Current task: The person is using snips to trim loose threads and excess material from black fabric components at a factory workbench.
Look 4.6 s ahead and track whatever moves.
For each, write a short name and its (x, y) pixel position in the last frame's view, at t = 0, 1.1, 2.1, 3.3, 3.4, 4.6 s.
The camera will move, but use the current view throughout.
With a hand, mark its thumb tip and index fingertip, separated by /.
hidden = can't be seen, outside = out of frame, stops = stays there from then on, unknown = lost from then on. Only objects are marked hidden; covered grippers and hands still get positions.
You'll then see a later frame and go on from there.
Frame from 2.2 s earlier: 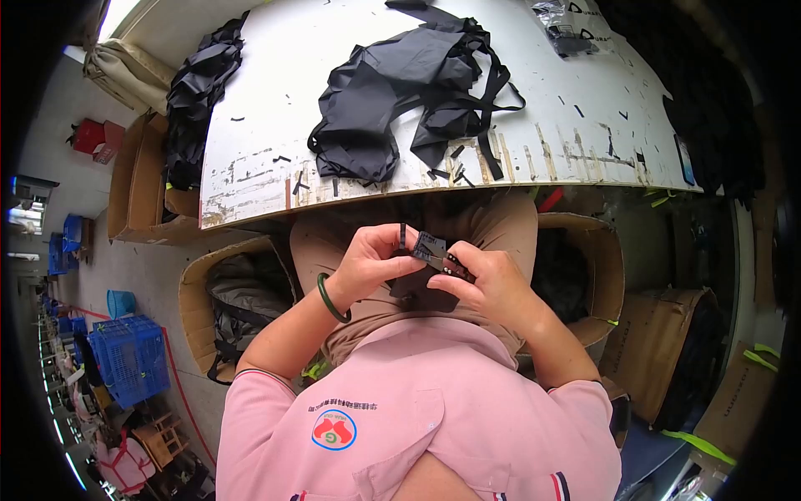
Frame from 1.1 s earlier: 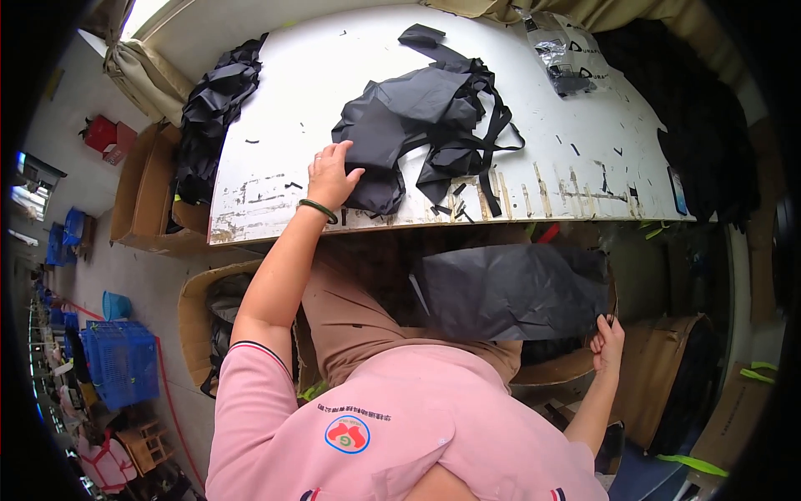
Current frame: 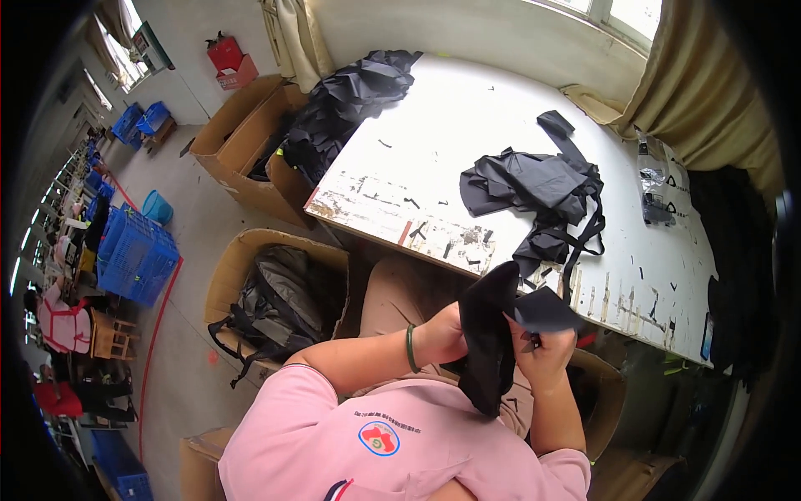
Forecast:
thread snips: (534, 338) (536, 306) (558, 309) (528, 312) (531, 314) (543, 302)
black fabric piece: (491, 332) (510, 267) (501, 286) (489, 328) (489, 329) (509, 328)
left hand: (486, 317)/(511, 312) (487, 273)/(497, 259) (462, 256)/(471, 244) (494, 318)/(498, 307) (491, 317)/(496, 307) (502, 322)/(508, 313)
right hand: (512, 310)/(518, 306) (508, 299)/(536, 289) (532, 313)/(536, 313) (518, 319)/(523, 306) (521, 321)/(525, 308) (520, 312)/(523, 303)

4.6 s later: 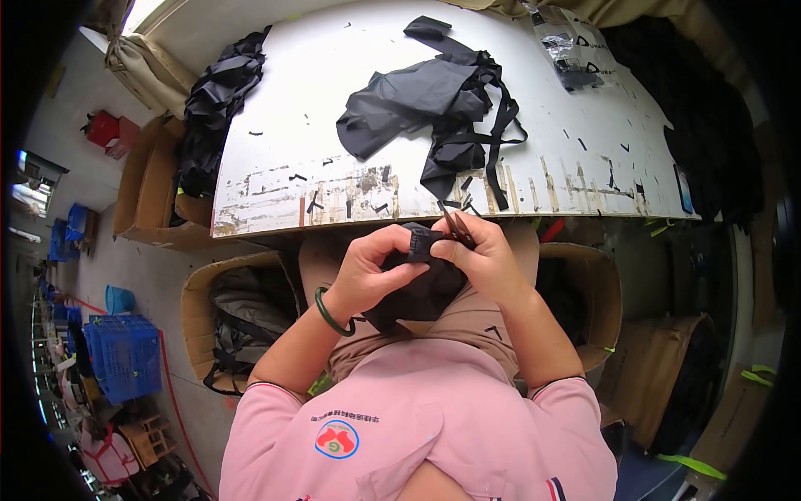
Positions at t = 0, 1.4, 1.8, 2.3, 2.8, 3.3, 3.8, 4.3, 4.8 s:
thread snips: (457, 228) (428, 267) (429, 266) (431, 268) (435, 268) (453, 275) (449, 284) (455, 293) (445, 309)
black fabric piece: (416, 282) (401, 264) (405, 267) (407, 269) (410, 275) (410, 293) (412, 300) (407, 311) (395, 331)
left hand: (420, 269)/(422, 258) (404, 254)/(397, 250) (410, 262)/(405, 255) (413, 264)/(407, 263) (418, 273)/(414, 270) (417, 285)/(414, 280) (419, 296)/(416, 288) (412, 308)/(412, 300) (401, 327)/(410, 320)
right hand: (434, 251)/(434, 239) (414, 286)/(424, 287) (411, 282)/(429, 281) (414, 285)/(430, 282) (419, 284)/(435, 283) (444, 295)/(464, 292) (441, 306)/(466, 290) (451, 315)/(471, 301) (445, 334)/(458, 312)

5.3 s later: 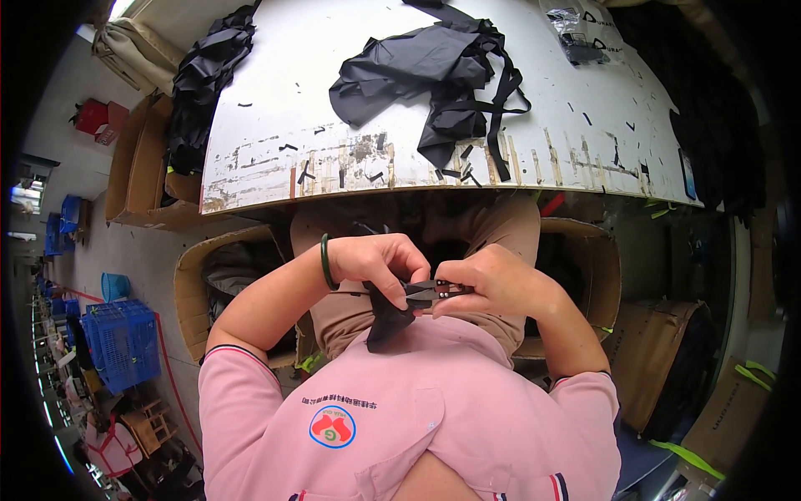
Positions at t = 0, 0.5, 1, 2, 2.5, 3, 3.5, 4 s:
thread snips: (439, 289) (461, 257) (454, 254) (609, 249) (581, 347) (590, 198) (494, 46) outside
black fabric piece: (392, 311) (413, 269) (417, 270) (520, 227) hidden hidden hidden hidden
black fabric piece: (451, 14) (451, 14) (451, 14) (451, 14) (451, 14) (451, 14) (466, 20) outside
pile of black fabric with straps: (424, 66) (424, 66) (424, 66) (424, 66) (434, 69) (410, 87) (393, 90) (407, 89)
left hand: (402, 309)/(411, 302) (425, 257)/(429, 245) (425, 256)/(424, 252) (428, 166)/(423, 140) (426, 93)/(415, 57) (353, 126)/(350, 118) (427, 170)/(424, 129) (407, 102)/(388, 67)
right hand: (441, 313)/(454, 289) (445, 282)/(468, 265) (440, 279)/(462, 261) (589, 256)/(594, 256) (579, 341)/(584, 346) (579, 190)/(574, 188) (488, 47)/(488, 47) outside

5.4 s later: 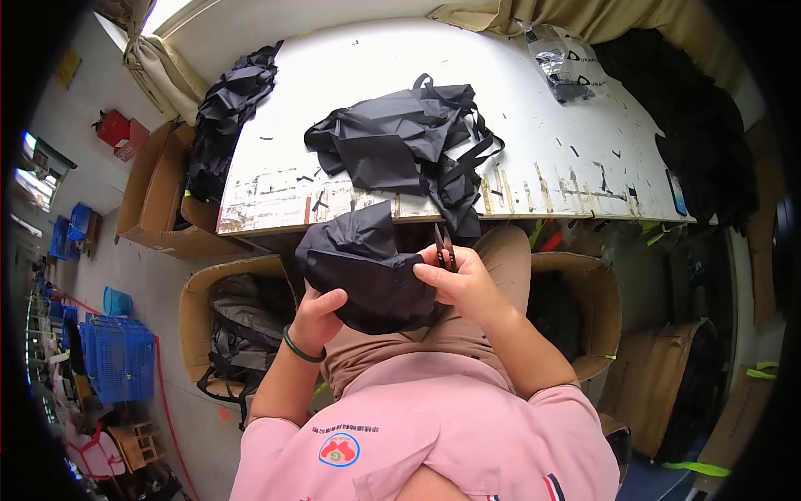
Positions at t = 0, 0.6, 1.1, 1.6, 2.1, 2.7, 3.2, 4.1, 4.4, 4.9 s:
thread snips: (444, 250) (443, 259) (461, 258) (444, 270) (448, 272) (455, 252) (443, 246) (461, 244) (424, 269) (422, 271)
black fabric piece: (367, 272) (385, 256) (408, 244) (417, 272) (418, 291) (428, 267) (425, 268) (425, 256) (415, 252) (412, 247)
left hand: (346, 292)/(356, 255) (377, 257)/(382, 233) (373, 255)/(364, 235) (415, 287)/(408, 273) (404, 278)/(414, 274) (421, 279)/(421, 259) (411, 270)/(406, 263) (409, 262)/(400, 257) (402, 257)/(392, 253) (411, 269)/(403, 265)
right hand: (418, 271)/(414, 269) (421, 270)/(429, 276) (431, 276)/(448, 277) (426, 281)/(434, 262) (423, 293)/(425, 285) (428, 263)/(435, 254) (426, 255)/(423, 246) (442, 260)/(444, 254) (417, 289)/(423, 297) (408, 285)/(428, 285)

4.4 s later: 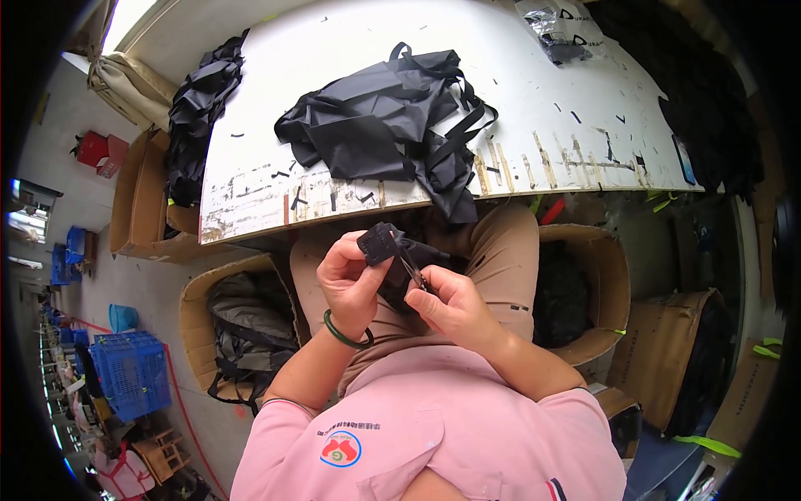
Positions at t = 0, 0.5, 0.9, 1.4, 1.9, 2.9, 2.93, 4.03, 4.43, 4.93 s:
thread snips: (414, 272) (413, 273) (417, 274) (430, 279) (436, 288) (434, 313) (434, 313) (441, 296) (442, 290) (439, 290)
black fabric piece: (398, 263) (394, 256) (396, 260) (402, 278) (413, 298) (392, 330) (392, 330) (416, 305) (420, 298) (422, 299)
left hand: (388, 260)/(376, 258) (400, 270)/(390, 269) (403, 274)/(394, 273) (397, 284)/(391, 277) (404, 302)/(402, 292) (390, 327)/(401, 317) (391, 328)/(402, 319) (411, 292)/(413, 280) stops
right hand: (407, 297)/(416, 302) (397, 292)/(421, 287) (402, 291)/(422, 288) (420, 298)/(432, 298) (427, 311)/(447, 293) (434, 336)/(452, 313) (433, 336)/(451, 313) (431, 322)/(453, 303) (431, 315)/(452, 297) (427, 312)/(448, 296)

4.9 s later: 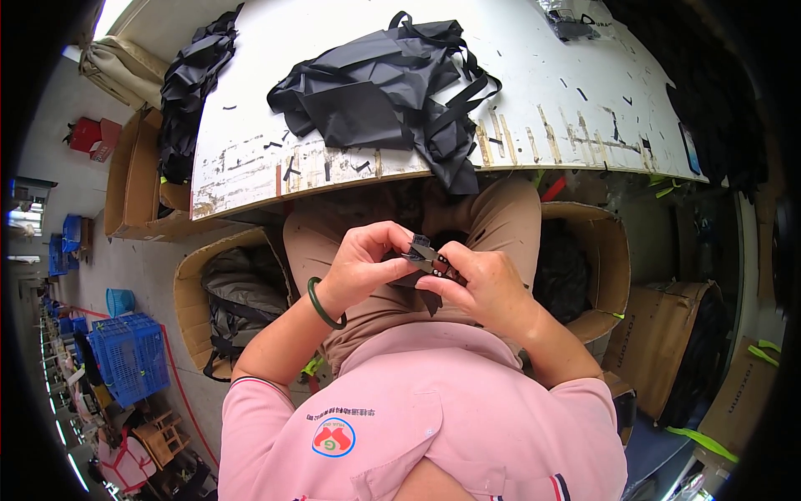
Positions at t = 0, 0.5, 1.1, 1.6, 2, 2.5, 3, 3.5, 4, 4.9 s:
thread snips: (438, 263) (454, 254) (641, 267) (620, 259) (451, 170) (458, 244) (535, 226) (463, 204) (442, 219) (438, 189)
black fabric piece: (419, 273) (421, 272) (534, 249) hidden hidden hidden hidden hidden hidden hidden
black fabric piece: (357, 113) (357, 113) (357, 113) (291, 68) (399, 294) (455, 322) (455, 279) (376, 243) (335, 240) (366, 200)
left hand: (412, 265)/(411, 256) (414, 266)/(415, 257) (355, 119)/(332, 86) (217, 97)/(212, 87) (351, 302)/(342, 304) (437, 362)/(440, 358) (425, 273)/(410, 210) (277, 228)/(280, 232) (230, 196)/(310, 170) (352, 211)/(364, 172)
right hand: (424, 287)/(447, 270) (434, 281)/(457, 266) (632, 266)/(636, 272) (616, 248)/(609, 249) (436, 167)/(405, 180) (445, 256)/(446, 273) (509, 233)/(486, 247) (436, 203)/(431, 196) (410, 235)/(414, 213) (408, 206)/(411, 188)

